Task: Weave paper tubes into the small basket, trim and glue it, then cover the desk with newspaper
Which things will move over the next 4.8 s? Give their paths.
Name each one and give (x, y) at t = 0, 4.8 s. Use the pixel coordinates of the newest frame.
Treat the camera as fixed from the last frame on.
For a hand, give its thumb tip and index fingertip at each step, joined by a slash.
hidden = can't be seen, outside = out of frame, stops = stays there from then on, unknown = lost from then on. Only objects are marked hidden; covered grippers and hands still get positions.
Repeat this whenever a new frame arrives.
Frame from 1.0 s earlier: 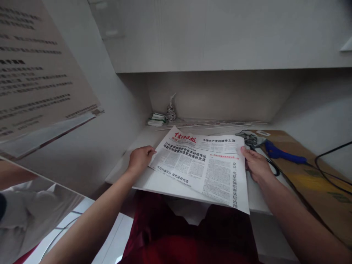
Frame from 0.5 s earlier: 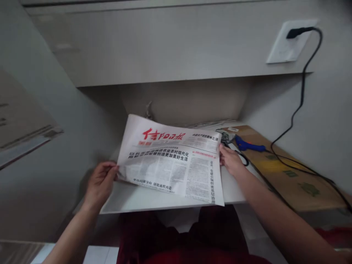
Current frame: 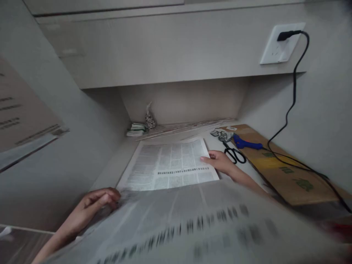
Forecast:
newspaper: (172, 192) (163, 188)
left hand: (110, 194)/(114, 202) (172, 220)/(190, 205)
right hand: (202, 158)/(202, 159) (216, 142)/(217, 144)

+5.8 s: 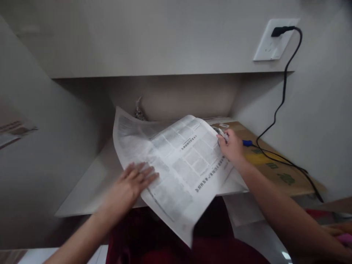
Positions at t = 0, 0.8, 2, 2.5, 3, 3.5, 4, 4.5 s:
newspaper: (173, 163) (160, 161) (147, 159) stops
short paper tube offcuts: (223, 135) (209, 149) (190, 154) (188, 154) (188, 154) (188, 154) (190, 161) (188, 165)
left hand: (137, 183)/(157, 176) (181, 205)/(178, 174) (203, 213)/(189, 162) (197, 220)/(184, 163) (193, 217)/(182, 163) (191, 215)/(179, 162) (165, 170)/(160, 175) (155, 173)/(145, 179)
right hand: (219, 135)/(221, 134) (202, 150)/(209, 155) (184, 150)/(189, 160) (182, 151)/(187, 161) (182, 150)/(187, 161) (181, 151)/(186, 162) (185, 156)/(187, 167) (182, 167)/(189, 173)

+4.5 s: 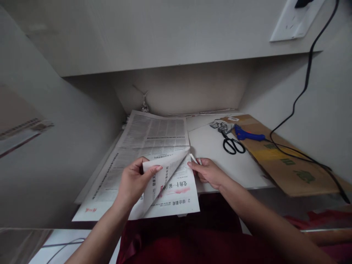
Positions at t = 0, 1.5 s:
short paper tube offcuts: (194, 159) (187, 162)
left hand: (161, 167)/(151, 172) (174, 208)/(172, 178)
right hand: (187, 162)/(195, 168) (181, 169)/(184, 166)

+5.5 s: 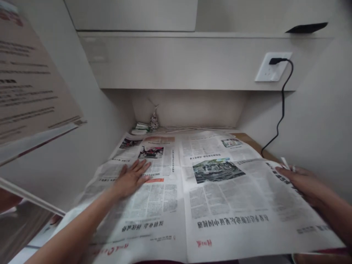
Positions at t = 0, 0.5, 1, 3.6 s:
newspaper: (181, 180) (177, 175) (184, 173) (173, 169)
short paper tube offcuts: (286, 164) (276, 160) (275, 159) (168, 144)
left hand: (149, 176)/(150, 164) (152, 165)/(153, 158) (155, 178)/(157, 169) (158, 161)/(158, 155)
right hand: (274, 167)/(274, 172) (266, 164)/(266, 164) (260, 158)/(265, 162) (165, 145)/(165, 149)

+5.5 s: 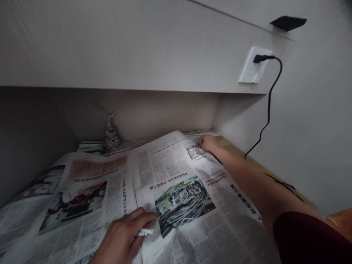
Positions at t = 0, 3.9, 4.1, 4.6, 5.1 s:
newspaper: (137, 202) (129, 185) stops
short paper tube offcuts: (145, 232) hidden hidden (103, 200) (128, 211)
bundle of long paper tubes: (154, 138) (154, 138) (154, 138) (154, 138) (171, 137)
single short paper tube piece: hidden hidden (135, 138) (121, 196) hidden

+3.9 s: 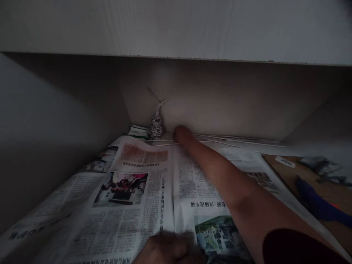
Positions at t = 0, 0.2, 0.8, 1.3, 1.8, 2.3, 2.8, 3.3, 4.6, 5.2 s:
newspaper: (173, 205) (173, 205) (173, 205) (173, 205) (177, 206) (175, 212) (177, 218) (175, 197) (174, 217) (173, 207)
short paper tube offcuts: hidden hidden (141, 200) (165, 233) (182, 227) (189, 204) (186, 189) (153, 188) hidden hidden
bundle of long paper tubes: (220, 139) (220, 139) (220, 139) (220, 141) (238, 128) (266, 106) (246, 155) (228, 169) (227, 166) (235, 156)
single short paper tube piece: hidden (178, 133) (159, 203) hidden hidden hidden hidden hidden hidden hidden

